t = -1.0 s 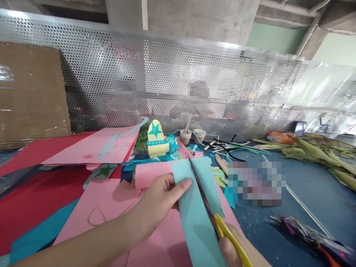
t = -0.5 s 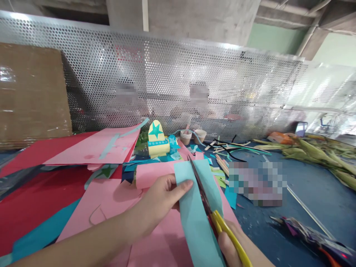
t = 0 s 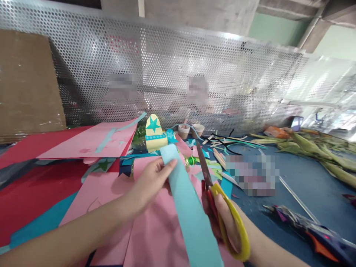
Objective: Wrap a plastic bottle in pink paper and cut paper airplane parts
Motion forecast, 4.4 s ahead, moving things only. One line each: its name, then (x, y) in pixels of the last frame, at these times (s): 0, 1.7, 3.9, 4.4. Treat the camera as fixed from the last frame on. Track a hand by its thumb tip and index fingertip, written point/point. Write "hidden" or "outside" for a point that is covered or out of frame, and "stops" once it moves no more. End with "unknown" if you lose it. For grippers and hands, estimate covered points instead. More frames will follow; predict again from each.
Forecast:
light blue folded paper strip: (188, 204) (172, 152) (164, 145) (164, 146)
scissors with yellow and red handles: (212, 194) (215, 193) (216, 205) (216, 205)
left hand: (183, 159)/(178, 172) (183, 160)/(184, 165) (184, 160)/(184, 162) (183, 159)/(184, 162)
right hand: (207, 190)/(205, 217) (210, 196)/(202, 207) (222, 227)/(205, 224) (222, 219)/(213, 231)

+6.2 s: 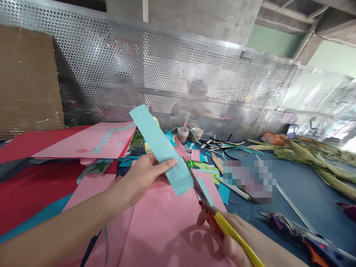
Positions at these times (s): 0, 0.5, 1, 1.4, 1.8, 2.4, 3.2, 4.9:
light blue folded paper strip: (162, 149) (170, 159) (173, 162) (174, 164) (178, 169) (174, 163) (186, 180) (189, 195)
left hand: (181, 159)/(180, 163) (188, 168)/(187, 172) (191, 172)/(189, 178) (190, 172)/(192, 174) (182, 155)/(186, 167) (181, 157)/(183, 166) (191, 171)/(191, 185) (187, 169)/(186, 180)
right hand: (216, 221)/(201, 233) (216, 232)/(199, 229) (222, 225)/(206, 240) (211, 219)/(215, 247) (216, 225)/(217, 245) (207, 221)/(216, 245) (218, 233)/(211, 245) unknown

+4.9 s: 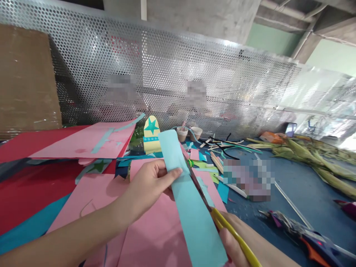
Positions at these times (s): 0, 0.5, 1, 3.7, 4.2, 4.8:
light blue folded paper strip: (188, 194) (189, 194) (189, 197) (199, 211) (200, 212) (201, 219)
scissors with yellow and red handles: hidden hidden (215, 213) (215, 210) (216, 209) (216, 195)
left hand: (186, 169)/(185, 179) (185, 172)/(182, 183) (189, 172)/(187, 184) (202, 181)/(198, 201) (210, 190)/(207, 209) (203, 189)/(202, 206)

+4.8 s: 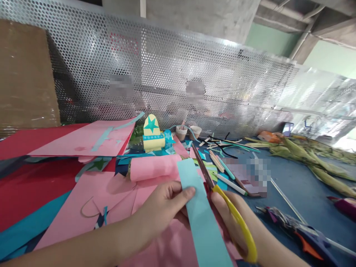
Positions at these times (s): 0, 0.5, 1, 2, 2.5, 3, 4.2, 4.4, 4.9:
light blue folded paper strip: (200, 214) (192, 190) (195, 192) (193, 193) (185, 215) (196, 202) (186, 178) (184, 175) (197, 166)
scissors with yellow and red handles: (215, 191) (208, 180) (206, 177) stops
left hand: (203, 184)/(202, 201) (182, 177)/(185, 179) (180, 174)/(183, 171) (179, 163)/(176, 164) (189, 188)/(192, 189) (181, 183)/(185, 184) (181, 164)/(179, 163) (175, 159)/(172, 160) (177, 161)/(176, 160)
right hand: (205, 190)/(210, 212) (208, 183)/(207, 187) (206, 191)/(204, 199) (196, 197)/(209, 213) (196, 203)/(194, 199) (207, 203)/(202, 204) (201, 188)/(195, 192) (203, 186)/(201, 188) (231, 161)/(233, 160)

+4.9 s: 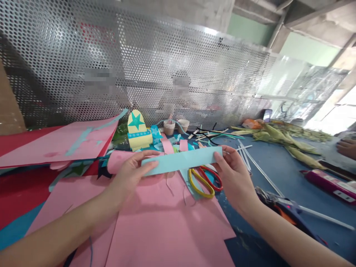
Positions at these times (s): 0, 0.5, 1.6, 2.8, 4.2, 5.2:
light blue folded paper strip: (182, 159) (168, 191) (167, 192) (161, 221) (154, 231) (163, 208)
left hand: (160, 157)/(161, 156) (176, 199)/(183, 198) (174, 214)/(172, 203) (153, 219)/(157, 216) (166, 234)/(168, 224) (170, 219)/(158, 235)
right hand: (214, 150)/(217, 150) (204, 160)/(206, 161) (191, 178)/(197, 171) (185, 216)/(184, 214) (192, 194)/(189, 202) (188, 189)/(187, 181)

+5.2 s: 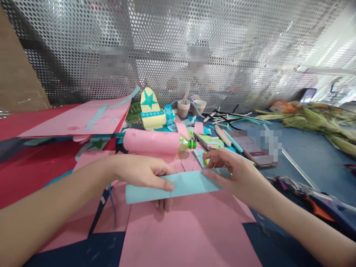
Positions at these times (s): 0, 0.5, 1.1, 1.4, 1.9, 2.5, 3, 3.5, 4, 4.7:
light blue folded paper strip: (178, 185) (182, 167) (183, 169) (181, 187) (189, 182) (186, 170) (201, 189) (198, 198) (195, 209) (198, 180)
left hand: (187, 196)/(173, 208) (163, 182)/(161, 190) (168, 182)/(174, 180) (196, 187)/(190, 190) (205, 169)/(201, 181) (201, 175)/(196, 174) (199, 164)/(200, 170) (194, 166)/(196, 167) (191, 168)/(195, 170) (181, 147)/(180, 141)
right hand: (204, 169)/(202, 161) (213, 156)/(209, 150) (213, 151)/(210, 154) (211, 154)/(206, 157) (212, 154)/(210, 159) (232, 137)/(205, 146) (208, 159)/(199, 162) (206, 159)/(199, 158) (201, 170)/(195, 164) (202, 175)/(205, 174)

